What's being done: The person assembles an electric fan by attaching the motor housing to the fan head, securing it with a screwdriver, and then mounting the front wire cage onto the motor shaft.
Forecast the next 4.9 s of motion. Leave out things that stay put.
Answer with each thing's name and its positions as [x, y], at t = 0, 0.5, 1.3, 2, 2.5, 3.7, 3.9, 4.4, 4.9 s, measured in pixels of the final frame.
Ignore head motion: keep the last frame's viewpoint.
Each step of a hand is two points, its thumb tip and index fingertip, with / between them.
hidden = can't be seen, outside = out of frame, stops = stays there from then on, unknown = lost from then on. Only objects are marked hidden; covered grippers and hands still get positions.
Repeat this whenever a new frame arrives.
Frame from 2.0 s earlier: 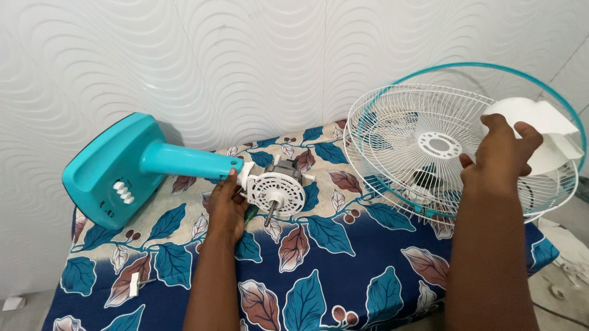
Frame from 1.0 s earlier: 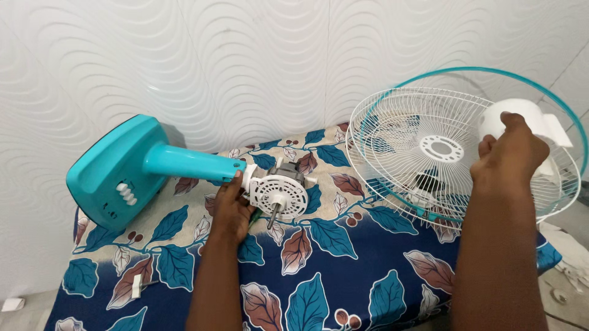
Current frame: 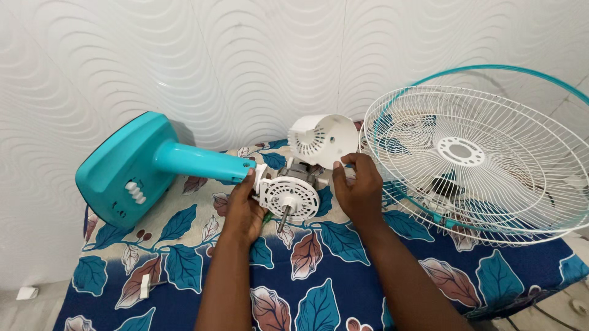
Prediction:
teal fan stand with motor: [188, 161] [185, 160] [187, 162] [186, 161] [178, 160] [183, 153] [181, 153] [178, 157] [175, 158]
white plastic motor housing: [324, 140] [328, 141] [329, 141] [332, 139] [335, 135] [314, 144] [304, 145] stops
green screwdriver: [267, 218] [253, 216] [232, 214] [216, 221] stops
left hand: [250, 172]/[260, 169] [242, 172]/[251, 176] [237, 218]/[229, 217] [259, 167]/[273, 178] [249, 168]/[266, 175] [251, 168]/[268, 175] [249, 166]/[267, 174] [247, 167]/[260, 170] [248, 168]/[265, 175]
right hand: [336, 165]/[345, 160] [335, 171]/[342, 150] [336, 172]/[351, 150] [337, 168]/[368, 138] [346, 162]/[367, 138] [338, 167]/[345, 150] [329, 172]/[335, 150] [330, 183]/[336, 150] [331, 156]/[324, 152]

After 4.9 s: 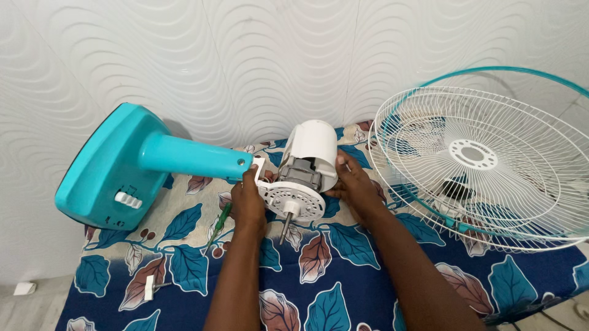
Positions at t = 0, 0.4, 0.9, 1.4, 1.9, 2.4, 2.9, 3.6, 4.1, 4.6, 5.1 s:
teal fan stand with motor: [177, 155] [178, 152] [171, 159] [171, 162] [172, 161] [171, 164] [173, 167] [171, 170] [169, 175] [176, 177] [177, 179]
white plastic motor housing: [312, 149] [320, 146] [325, 145] [327, 144] [326, 145] stops
left hand: [253, 167]/[269, 175] [255, 168]/[273, 176] [257, 168]/[274, 171] [261, 168]/[275, 170] [263, 168]/[277, 171] [259, 165]/[275, 171] [266, 167]/[277, 171] [269, 169]/[280, 172] [270, 170]/[279, 169] [275, 164]/[277, 166] [316, 179]/[271, 175]
right hand: [339, 157]/[330, 152] [344, 154]/[333, 153] [342, 157]/[337, 146] [352, 147]/[335, 144] [346, 153]/[335, 144] [340, 159]/[344, 146] [336, 162]/[343, 145] [341, 158]/[335, 147] [336, 163]/[336, 149] [330, 167]/[343, 146] [330, 162]/[347, 146]

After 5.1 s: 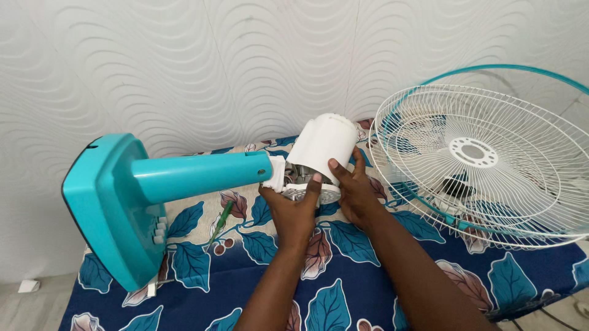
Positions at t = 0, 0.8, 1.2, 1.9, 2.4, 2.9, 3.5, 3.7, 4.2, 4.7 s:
teal fan stand with motor: [181, 177] [184, 155] [184, 154] [183, 151] [181, 153] [184, 153] [183, 156] [182, 161] stops
white plastic motor housing: [324, 147] [328, 146] [335, 145] [336, 149] [331, 155] stops
left hand: [318, 179]/[274, 175] [291, 185]/[270, 165] [294, 187]/[270, 161] [291, 192]/[266, 161] [291, 188]/[265, 157] [291, 181]/[270, 157] [273, 167]/[266, 153] [275, 170]/[265, 155] stops
right hand: [332, 162]/[349, 146] [340, 162]/[342, 142] [344, 163]/[352, 135] [346, 160]/[360, 139] [339, 167]/[348, 138] [335, 169]/[345, 146] [338, 165]/[342, 146] [337, 164]/[344, 140] [338, 167]/[349, 136] [345, 165]/[353, 133]

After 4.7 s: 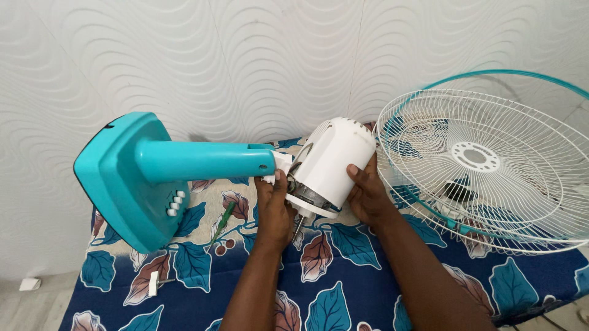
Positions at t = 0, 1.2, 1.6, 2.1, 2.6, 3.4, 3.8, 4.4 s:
teal fan stand with motor: [184, 161] [190, 160] [193, 159] [185, 157] [179, 161] [171, 165] [172, 167] [181, 163]
white plastic motor housing: [333, 161] [336, 167] [337, 165] [336, 164] [329, 168] stops
left hand: [280, 171]/[270, 155] [291, 175]/[282, 164] [290, 173]/[284, 162] [287, 174]/[284, 170] [279, 176]/[274, 165] [255, 179]/[263, 167] [255, 179]/[268, 170] [266, 175]/[270, 162]
right hand: [348, 167]/[356, 136] [344, 175]/[370, 143] [347, 171]/[366, 141] [350, 168]/[357, 141] [340, 174]/[351, 143] [329, 193]/[346, 154] [334, 184]/[351, 146] [335, 175]/[354, 144]

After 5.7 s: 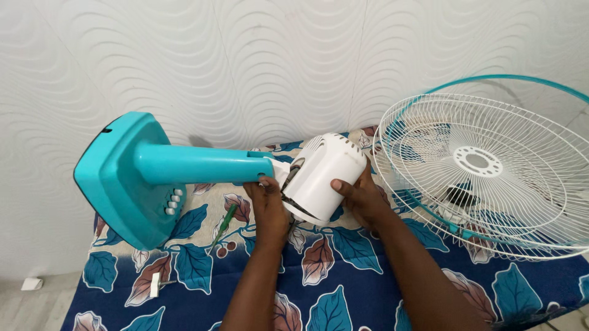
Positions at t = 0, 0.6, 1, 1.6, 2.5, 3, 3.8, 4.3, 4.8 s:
teal fan stand with motor: [182, 165] [189, 155] [195, 150] [203, 139] [214, 132] stops
left hand: [266, 174]/[263, 164] [283, 182]/[272, 158] [288, 183]/[273, 157] [293, 175]/[263, 169] [318, 220]/[284, 156] [335, 218]/[286, 158] [333, 217]/[280, 157] [335, 216]/[278, 160] [336, 216]/[279, 162]
right hand: [333, 182]/[351, 150] [330, 182]/[347, 150] [337, 169]/[350, 148] [336, 169]/[349, 150] [345, 161]/[350, 155] [345, 165]/[347, 158] [342, 167]/[347, 148] [347, 160]/[347, 148] [344, 164]/[346, 149]

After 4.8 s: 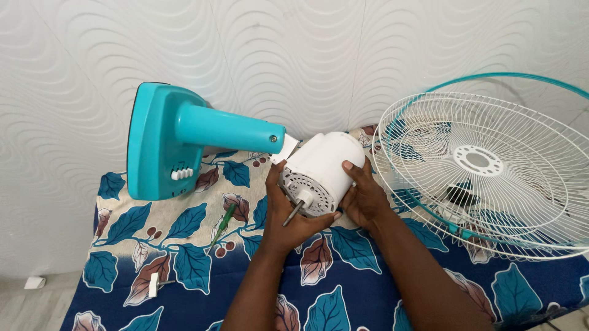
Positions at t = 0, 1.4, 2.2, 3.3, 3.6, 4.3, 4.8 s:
teal fan stand with motor: [214, 128] [217, 129] [217, 127] [214, 129] [214, 130] [217, 141] [221, 141]
left hand: [338, 217]/[281, 162] [340, 215]/[282, 155] [324, 190]/[283, 152] [330, 194]/[277, 148] [333, 194]/[282, 151] [330, 192]/[285, 156] [301, 217]/[286, 154]

